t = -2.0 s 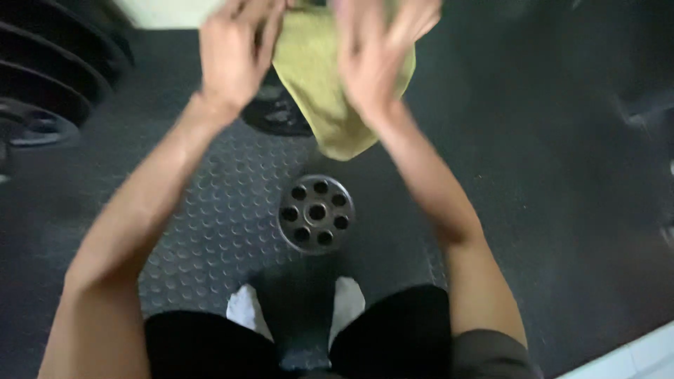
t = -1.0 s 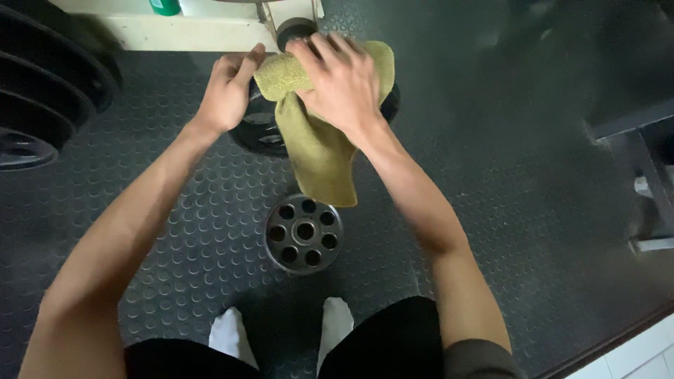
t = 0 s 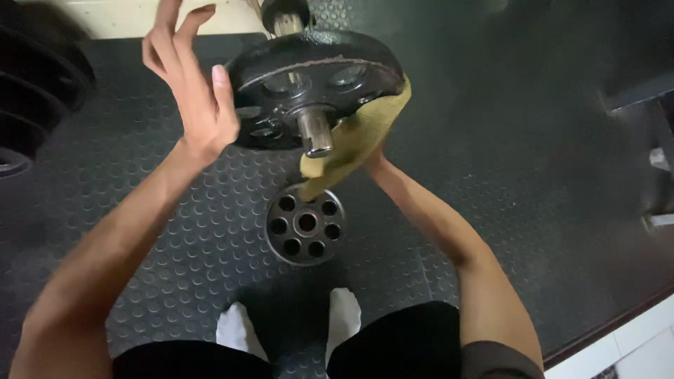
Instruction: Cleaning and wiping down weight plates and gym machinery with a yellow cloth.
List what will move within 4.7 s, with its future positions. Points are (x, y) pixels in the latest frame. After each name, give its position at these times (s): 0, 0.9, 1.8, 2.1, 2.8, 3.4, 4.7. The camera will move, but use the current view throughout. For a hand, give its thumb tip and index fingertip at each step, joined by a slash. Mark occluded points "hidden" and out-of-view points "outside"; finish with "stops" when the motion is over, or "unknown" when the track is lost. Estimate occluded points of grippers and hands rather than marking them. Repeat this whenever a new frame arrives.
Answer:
yellow cloth: (356, 139) (363, 74) (348, 167) (348, 188) (384, 187) (384, 198) (367, 222)
large black weight plate with holes: (311, 97) (304, 40) (301, 49) stops
medium black weight plate with holes: (305, 223) (305, 223) (305, 223) (305, 223) (320, 202) (316, 218) (292, 256)
left hand: (223, 68)/(208, 16) (224, 41)/(157, 11) (286, 107)/(272, 89) (285, 176)/(292, 173) (287, 192)/(287, 183) (291, 211)/(302, 179) (284, 234)/(272, 231)
right hand: (350, 109)/(363, 88) (377, 21)/outside (349, 153)/(341, 144) (324, 202)/(326, 203) (338, 198)/(349, 188) (337, 205)/(342, 194) (316, 235)/(327, 213)

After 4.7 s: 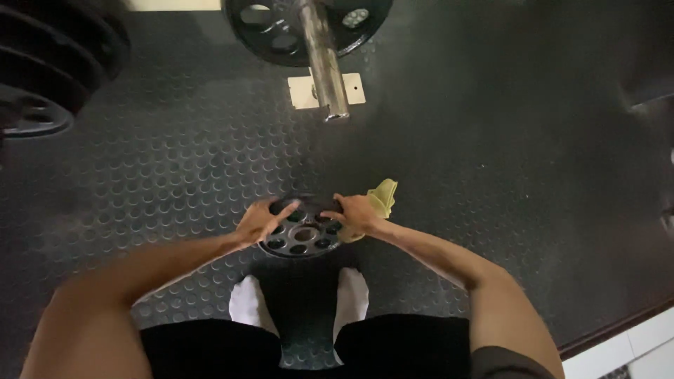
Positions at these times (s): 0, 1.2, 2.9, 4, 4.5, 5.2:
yellow cloth: (377, 204) (426, 110) (410, 47) (299, 211) (205, 228) outside
medium black weight plate with holes: (302, 230) (352, 85) (313, 45) outside stops
left hand: (296, 208)/(284, 203) (349, 72)/(331, 57) outside (180, 165)/(181, 161) (213, 180)/(212, 175) (62, 190)/(65, 184)
right hand: (326, 212)/(338, 192) (384, 86)/(409, 70) outside (290, 209)/(290, 201) (233, 205)/(230, 201) outside

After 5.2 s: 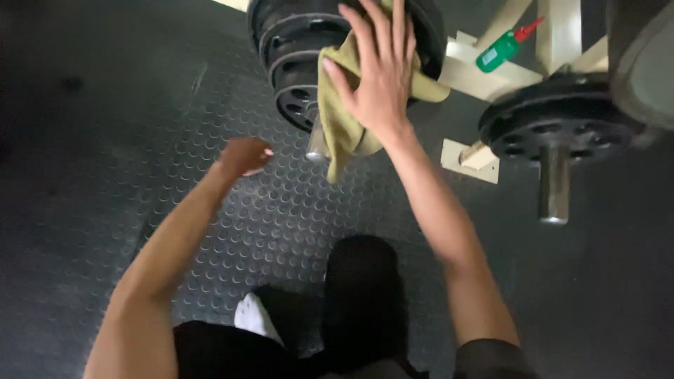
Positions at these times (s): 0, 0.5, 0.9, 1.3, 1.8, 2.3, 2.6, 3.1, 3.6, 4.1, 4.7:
yellow cloth: (353, 105) (355, 125) (368, 141) (374, 132) (379, 112) (367, 83) (378, 84) (351, 81) (346, 118) (401, 88) (351, 121)
small black weight plate with holes: (314, 107) (314, 107) (314, 107) (340, 118) (339, 100) (333, 103) (335, 100) (313, 86) (319, 92) (316, 96) (310, 100)
left hand: (269, 158)/(269, 153) (273, 113)/(266, 98) (300, 123)/(285, 114) (321, 108)/(290, 111) (324, 92)/(297, 94) (323, 98)/(297, 94) (323, 90)/(298, 86) (300, 76)/(275, 75) (319, 80)/(311, 82) (328, 98)/(303, 62) (322, 59)/(319, 59)
right hand: (324, 60)/(347, 9) (326, 83)/(337, 40) (351, 88)/(367, 53) (357, 94)/(379, 53) (367, 90)/(372, 54) (355, 64)/(370, 29) (338, 92)/(360, 64) (330, 74)/(328, 42) (350, 96)/(375, 79) (411, 56)/(424, 47) (334, 76)/(352, 58)

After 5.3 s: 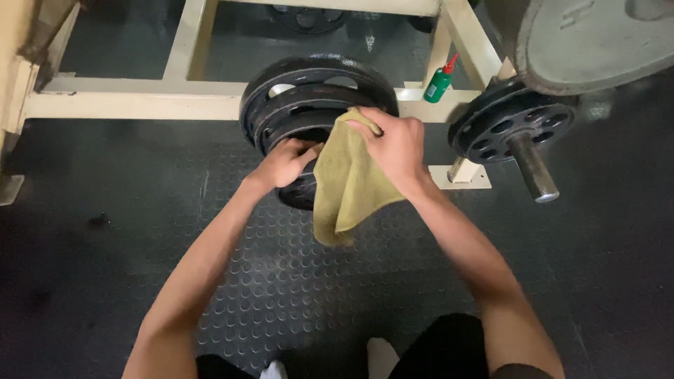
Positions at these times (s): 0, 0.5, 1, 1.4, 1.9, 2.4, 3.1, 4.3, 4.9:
right hand: (352, 124)/(360, 107) (327, 178)/(330, 149) (329, 182)/(334, 152) (332, 187)/(329, 151) (331, 185)/(340, 162) (331, 189)/(344, 173) (349, 177)/(348, 143) (343, 185)/(339, 145) (347, 182)/(346, 149)

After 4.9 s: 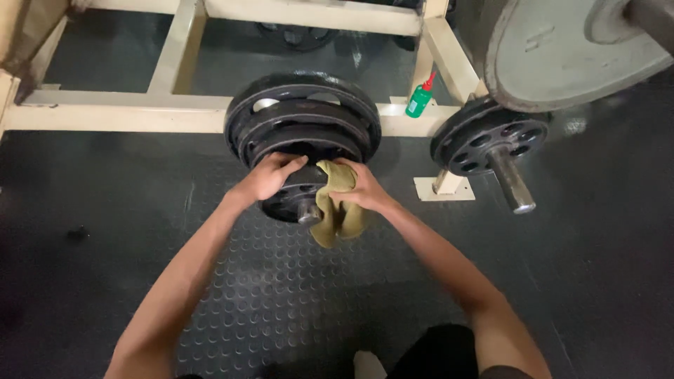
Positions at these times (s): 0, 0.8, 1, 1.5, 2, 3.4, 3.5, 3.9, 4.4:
yellow cloth: (338, 202) (339, 201) (337, 200) (335, 200) (338, 205) (339, 208) (343, 206) (365, 182) (344, 193)
small black weight plate with holes: (303, 196) (302, 193) (301, 192) (298, 197) (300, 198) (305, 195) (305, 197) (292, 217) (292, 217)
left hand: (302, 158)/(306, 160) (302, 158)/(306, 162) (302, 158)/(305, 162) (299, 159)/(302, 160) (301, 161)/(303, 162) (308, 159)/(309, 161) (311, 159)/(312, 163) (351, 174)/(352, 155) (353, 162)/(357, 149)
right hand: (331, 196)/(329, 163) (329, 196)/(324, 169) (329, 195)/(324, 171) (326, 193)/(331, 162) (330, 189)/(337, 159) (347, 171)/(341, 167) (350, 167)/(349, 160) (382, 149)/(392, 128) (371, 167)/(384, 118)

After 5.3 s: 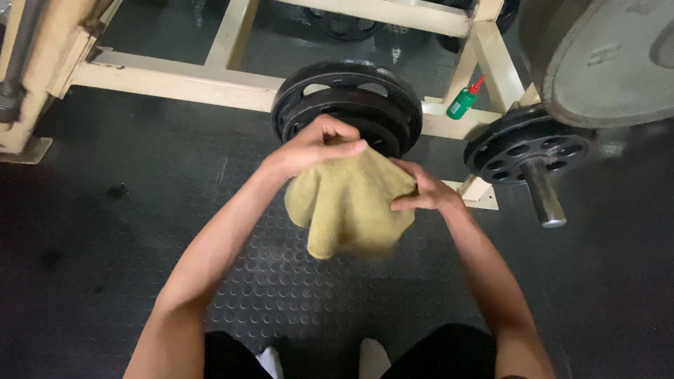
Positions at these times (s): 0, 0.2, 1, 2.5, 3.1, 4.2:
yellow cloth: (350, 198) (350, 177) (395, 160) (356, 175) (350, 182) (354, 174)
left hand: (365, 148)/(341, 160) (335, 130)/(317, 139) (322, 130)/(315, 129) (360, 142)/(370, 133) (345, 130)/(356, 123) (333, 131)/(344, 125)
right hand: (392, 210)/(380, 166) (410, 192)/(405, 170) (495, 118)/(482, 125) (380, 160)/(394, 139) (382, 192)/(385, 183) (400, 154)/(400, 158)

